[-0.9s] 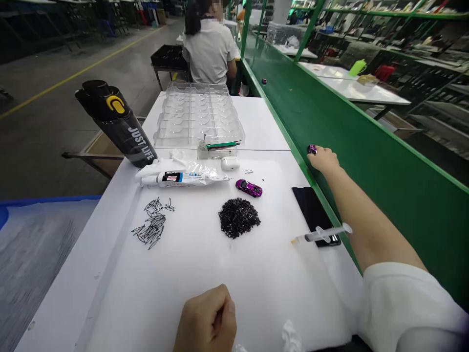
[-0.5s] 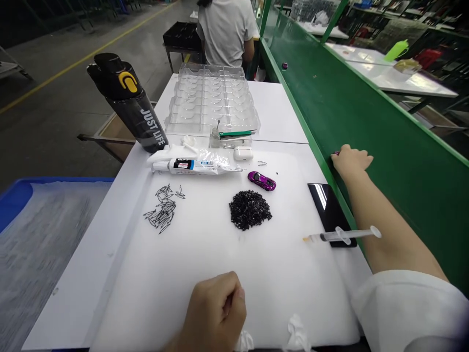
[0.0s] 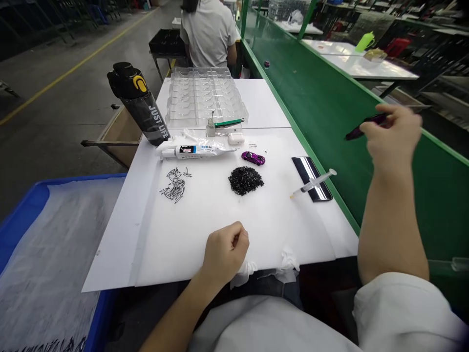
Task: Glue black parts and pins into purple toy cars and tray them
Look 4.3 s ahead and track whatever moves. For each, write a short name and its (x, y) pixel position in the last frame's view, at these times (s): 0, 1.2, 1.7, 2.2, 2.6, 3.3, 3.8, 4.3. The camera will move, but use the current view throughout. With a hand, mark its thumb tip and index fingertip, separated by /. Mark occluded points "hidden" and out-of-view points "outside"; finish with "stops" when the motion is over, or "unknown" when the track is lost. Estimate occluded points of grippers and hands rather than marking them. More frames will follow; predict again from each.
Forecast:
purple toy car: (366, 125) (255, 230) (253, 227) stops
clear glue syringe: (315, 182) (332, 185) (313, 226) (321, 235) (320, 235) hidden hidden (329, 245)
left hand: (243, 232)/(236, 248) (247, 239)/(249, 229) stops
right hand: (360, 130)/(368, 116) (314, 181)/(310, 187) (341, 227)/(307, 243) (338, 229)/(308, 249) (330, 228)/(306, 248) unknown

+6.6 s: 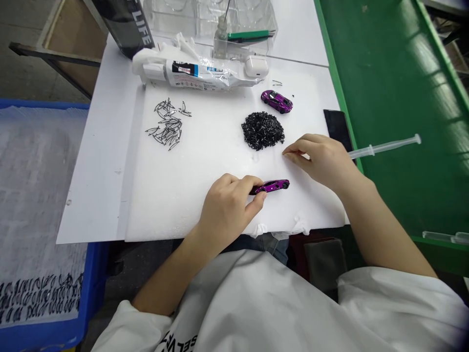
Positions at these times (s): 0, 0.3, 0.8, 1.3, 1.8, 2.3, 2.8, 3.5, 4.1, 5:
purple toy car: (270, 187) (270, 186) (271, 186) (271, 186) (271, 186) (271, 186) (271, 185) (270, 186) (271, 190) (260, 185)
tiny black plastic part: (283, 154) (284, 153) (270, 192) (269, 192) (272, 192) (268, 192) (267, 192) hidden hidden hidden
left hand: (261, 192)/(260, 185) (261, 191)/(261, 185) (262, 191)/(261, 186) (262, 192)/(261, 185) (262, 192)/(260, 185) (262, 191)/(260, 185) (262, 191)/(260, 185) (261, 192)/(260, 184) (263, 199)/(264, 188) (238, 240)/(241, 237)
right hand: (289, 154)/(285, 157) (290, 154)/(287, 157) (274, 191)/(272, 194) (275, 190)/(275, 192) (276, 191)/(278, 193) (272, 192)/(272, 193) (272, 191)/(271, 194) (287, 184)/(282, 180) (281, 198)/(272, 182) (183, 107)/(184, 100)

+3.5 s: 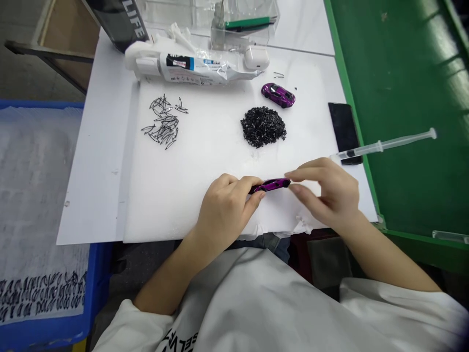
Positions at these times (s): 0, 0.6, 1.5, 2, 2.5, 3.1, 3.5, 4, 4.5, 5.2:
purple toy car: (270, 185) (271, 189) (260, 183) (260, 183) (260, 183) (260, 183) (260, 183) (262, 188) (263, 190) (265, 190)
crumpled white tissue: (254, 231) (254, 231) (251, 230) (248, 250) (255, 255) (257, 240) (260, 228) stops
thin black pin: hidden hidden (180, 110) (202, 133) (246, 201) (283, 258) (309, 197) (271, 186) (272, 184) hidden
left hand: (260, 192)/(259, 183) (262, 199)/(263, 187) (238, 239)/(241, 236) (234, 242)/(239, 258) (274, 266)/(267, 263) (267, 255)/(262, 256) (245, 226)/(254, 215) (254, 198)/(257, 182) (264, 189)/(268, 187) (252, 192)/(258, 189)
right hand: (288, 183)/(282, 179) (281, 197)/(272, 180) (178, 103)/(179, 96) (202, 128)/(212, 133) (273, 260)/(269, 260) (296, 258)/(293, 260) (319, 197)/(322, 198) (282, 184)/(278, 183) (281, 185)/(278, 183) (298, 173)/(292, 185)

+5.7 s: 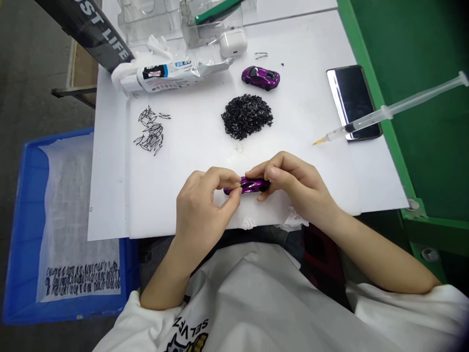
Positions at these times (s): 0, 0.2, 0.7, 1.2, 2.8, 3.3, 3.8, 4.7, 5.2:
purple toy car: outside outside outside outside outside outside outside (370, 61) (312, 165)
left hand: (232, 187)/(238, 184) (232, 190)/(241, 186) (236, 198)/(241, 178) (231, 202)/(236, 179) unknown
right hand: (265, 168)/(264, 180) (264, 170)/(262, 182) (266, 177)/(264, 186) (253, 197)/(245, 184) unknown

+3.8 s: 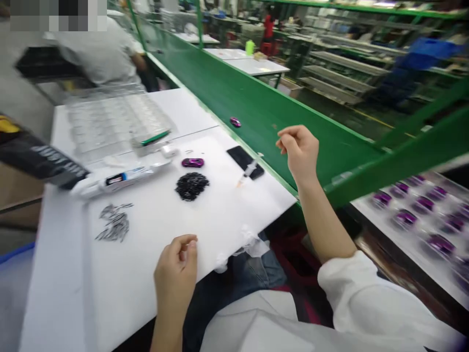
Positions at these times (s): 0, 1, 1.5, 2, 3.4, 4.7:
purple toy car: (235, 122) (245, 138) (230, 207) (211, 239) (206, 229) (206, 229)
clear glue syringe: (249, 170) (249, 170) (249, 170) (249, 170) (233, 211) (229, 184)
left hand: (192, 240)/(194, 240) (185, 244)/(194, 244) (188, 245)/(194, 241) (205, 252)/(206, 238) (204, 237)/(203, 230) (203, 238)/(202, 230)
right hand: (287, 138)/(279, 135) (244, 140)/(248, 132) (228, 194)/(225, 186) (261, 168)/(259, 150) (229, 215)/(242, 218) (234, 174)/(232, 190)

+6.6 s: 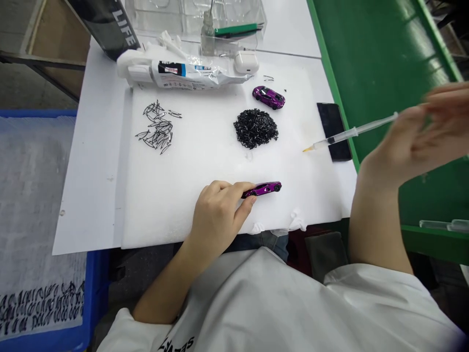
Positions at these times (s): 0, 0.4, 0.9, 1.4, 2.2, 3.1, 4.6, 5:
purple toy car: (262, 189) (262, 189) (262, 188) (262, 189) (262, 189) (260, 188) (262, 202) (262, 202)
thin black pin: hidden hidden hidden hidden hidden hidden (174, 119) (220, 180)
tiny black plastic part: hidden (275, 140) (279, 148) (278, 148) (266, 191) (257, 193) hidden hidden
left hand: (252, 196)/(253, 187) (251, 195)/(253, 187) (252, 196)/(252, 187) (252, 196)/(253, 187) (253, 196)/(253, 187) (252, 196)/(253, 187) (247, 265)/(244, 269) (244, 234)/(234, 218)

